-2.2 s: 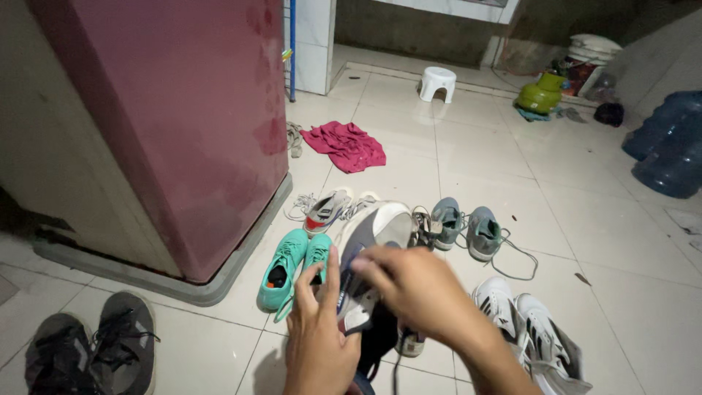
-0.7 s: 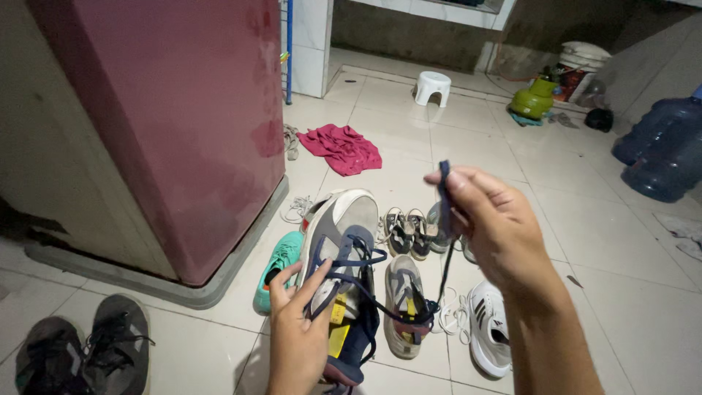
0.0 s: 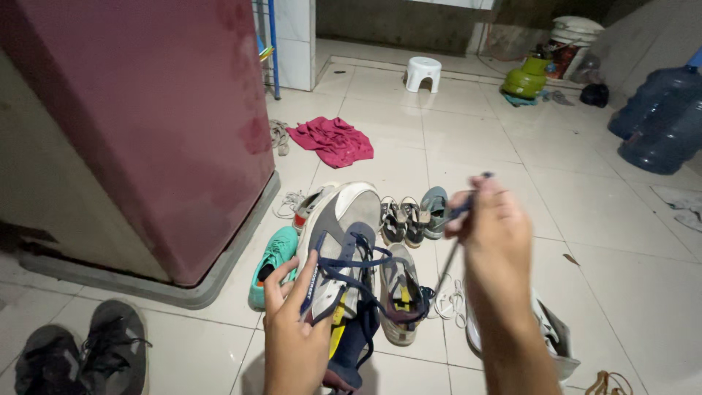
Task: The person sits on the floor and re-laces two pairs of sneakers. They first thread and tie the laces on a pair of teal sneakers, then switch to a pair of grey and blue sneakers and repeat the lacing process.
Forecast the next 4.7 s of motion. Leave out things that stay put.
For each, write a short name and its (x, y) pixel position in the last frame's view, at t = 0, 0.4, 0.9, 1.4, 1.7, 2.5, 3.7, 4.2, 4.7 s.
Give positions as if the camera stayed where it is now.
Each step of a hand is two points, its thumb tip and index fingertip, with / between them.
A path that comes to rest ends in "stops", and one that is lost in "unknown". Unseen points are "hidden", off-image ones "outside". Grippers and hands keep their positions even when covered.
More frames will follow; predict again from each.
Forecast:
grey and blue sneaker: (346, 274) (343, 263) (347, 265) (353, 272) (355, 273) (342, 256) (323, 271) (332, 286) (334, 286)
navy shoelace: (378, 298) (368, 268) (369, 275) (373, 278) (373, 279) (346, 246) (317, 247) (344, 248) (342, 253)
left hand: (332, 308)/(315, 250) (340, 314)/(339, 261) (345, 320)/(351, 266) (343, 326)/(355, 270) (352, 324)/(356, 271) (342, 306)/(327, 270) (305, 300)/(296, 276) (307, 303)/(298, 277) (311, 312)/(302, 281)
right hand: (480, 186)/(467, 182) (376, 237)/(372, 204) (377, 242)/(372, 209) (387, 249)/(369, 216) (379, 258)/(364, 230) (352, 269)/(359, 255) (326, 278)/(334, 257) (480, 230)/(483, 236) (490, 234)/(486, 222)

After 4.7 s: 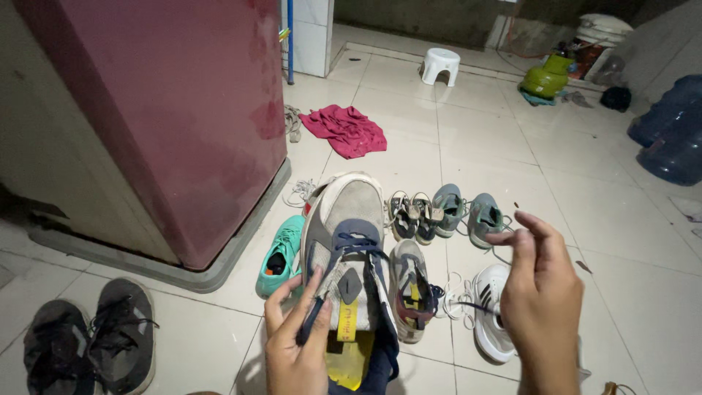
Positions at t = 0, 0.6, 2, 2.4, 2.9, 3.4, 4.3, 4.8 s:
grey and blue sneaker: (351, 280) (364, 280) (356, 269) (367, 290) (357, 276) (352, 284) (334, 283) (319, 276)
navy shoelace: (362, 246) (380, 250) (381, 250) (451, 266) (375, 259) (371, 265) (353, 247) (329, 240)
left hand: (327, 306)/(318, 273) (338, 318)/(330, 280) (360, 322)/(353, 278) (357, 329)/(358, 281) (349, 320)/(345, 274) (347, 329)/(346, 281) (330, 308)/(317, 271) (314, 300)/(300, 267)
right hand: (525, 235)/(519, 222) (427, 290)/(425, 272) (400, 293)/(400, 274) (663, 182)/(661, 175) (394, 294)/(400, 276) (397, 290)/(401, 290) (450, 267)/(461, 250) (366, 330)/(386, 343)

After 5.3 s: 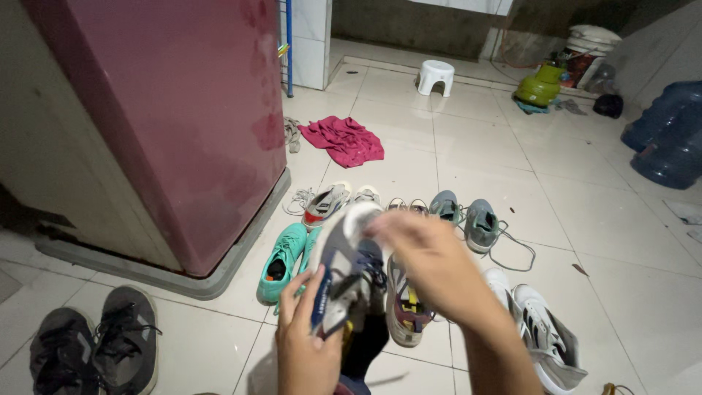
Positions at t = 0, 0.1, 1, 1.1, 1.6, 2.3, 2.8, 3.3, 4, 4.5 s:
grey and blue sneaker: (351, 285) (355, 301) (362, 243) (362, 256) (359, 263) (360, 269) (361, 282) (355, 264) (348, 251) (341, 258)
navy shoelace: (371, 272) (371, 266) (375, 223) (373, 236) (361, 265) (361, 273) (350, 265) (350, 260) (351, 256) (352, 244)
left hand: (339, 321)/(322, 267) (343, 328)/(320, 264) (339, 257)/(346, 234) (342, 275)/(349, 249) (339, 289)/(350, 258) (344, 291)/(353, 265) (340, 300)/(354, 272) (340, 286)/(346, 259) (332, 276)/(328, 243) (330, 271)/(300, 233)
right hand: (383, 228)/(370, 234) (343, 266)/(347, 266) (512, 203)/(495, 200) (493, 206)/(472, 204) (385, 251)/(377, 228) (382, 255)/(382, 247) (372, 271)/(374, 264) (364, 240)/(366, 222) (365, 263)/(368, 261) (460, 219)/(443, 218)

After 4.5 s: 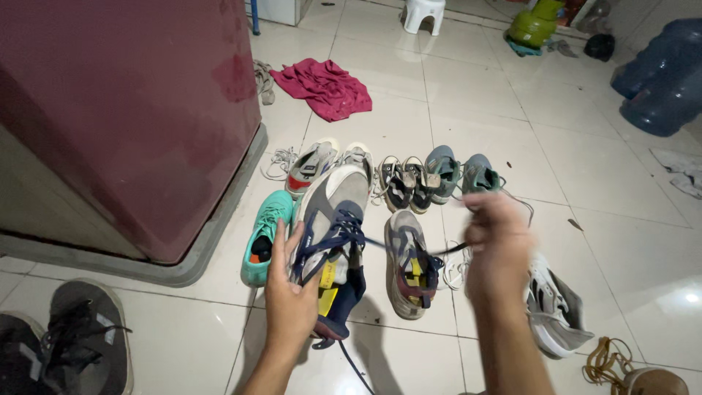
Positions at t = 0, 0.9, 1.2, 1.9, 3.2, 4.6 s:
grey and blue sneaker: (335, 247) (342, 254) (338, 252) (349, 246) (337, 242) (340, 244)
left hand: (321, 265)/(279, 218) (326, 271)/(321, 237) (316, 259)/(314, 234) (314, 254)/(317, 232) (327, 270)/(319, 241) (327, 263)/(319, 240)
right hand: (493, 198)/(470, 196) (532, 180)/(507, 189) (461, 223)/(457, 211) (381, 256)/(383, 245) (367, 262)/(363, 243) (379, 284)/(381, 242)

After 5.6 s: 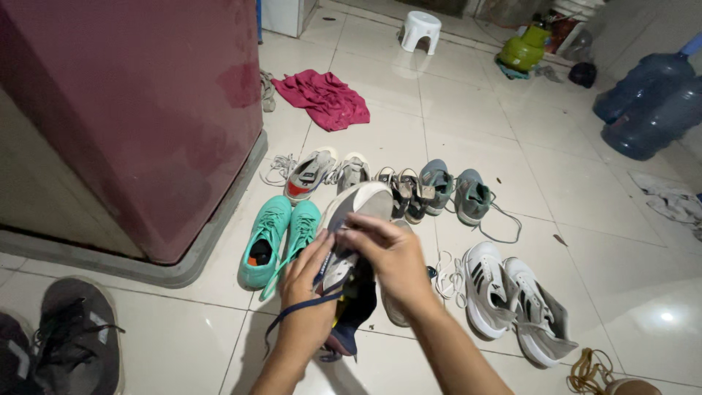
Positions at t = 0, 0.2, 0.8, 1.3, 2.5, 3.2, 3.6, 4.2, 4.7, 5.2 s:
grey and blue sneaker: (349, 267) (363, 283) (372, 263) (327, 256) (348, 281) (347, 270) (347, 271) (348, 281) (347, 258) (350, 260)
navy shoelace: (318, 300) (318, 303) (315, 304) (339, 235) (315, 307) (332, 305) (329, 307) (327, 314) (363, 244) (364, 247)
left hand: (338, 278)/(330, 238) (333, 290)/(332, 246) (335, 288)/(333, 248) (319, 276)/(308, 238) (328, 297)/(335, 253) (332, 297)/(346, 258) (331, 301)/(349, 261) (338, 302)/(346, 268) (342, 289)/(343, 245) (336, 286)/(334, 247)
right hand: (357, 234)/(352, 218) (334, 234)/(319, 217) (323, 239)/(333, 209) (444, 157)/(435, 151) (342, 253)/(337, 240) (376, 252)/(373, 243) (371, 266)/(362, 254) (373, 274)/(365, 266) (366, 278)/(367, 267) (361, 273)/(362, 275)

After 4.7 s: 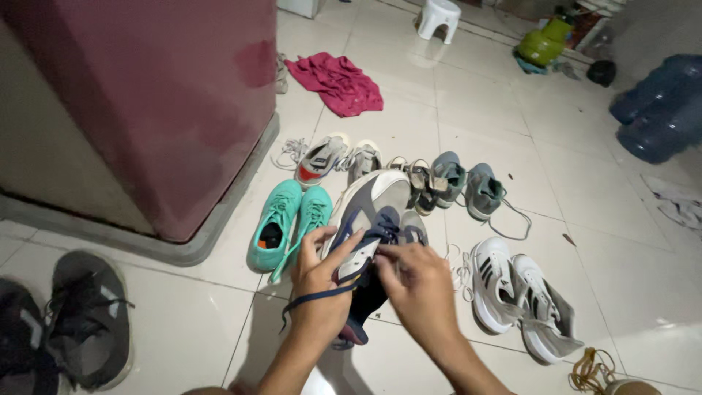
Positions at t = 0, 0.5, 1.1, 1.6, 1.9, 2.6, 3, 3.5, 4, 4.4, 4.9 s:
grey and blue sneaker: (364, 247) (365, 249) (353, 238) (344, 238) (344, 239) (337, 241) (348, 242) (366, 240) (365, 239) (354, 236) (342, 239)
navy shoelace: (381, 233) (380, 236) (362, 219) (355, 214) (356, 213) (348, 219) (361, 222) (372, 221) (370, 221) (365, 219) (356, 226)
left hand: (357, 277)/(361, 233) (350, 275)/(351, 234) (338, 253)/(336, 222) (335, 251)/(334, 223) (334, 252)/(334, 226) (320, 244)/(316, 218) (334, 249)/(330, 223) (341, 244)/(341, 224) (341, 248)/(339, 224) (340, 255)/(336, 227) (333, 263)/(333, 229)
right hand: (382, 268)/(383, 256) (376, 263)/(376, 264) (381, 245)/(380, 234) (350, 236)/(356, 227) (352, 231)/(357, 225) (515, 214)/(503, 216) (496, 194)/(494, 175) (411, 260)/(404, 249) (392, 259)/(398, 246) (381, 273)/(381, 249) (372, 249)/(376, 240)

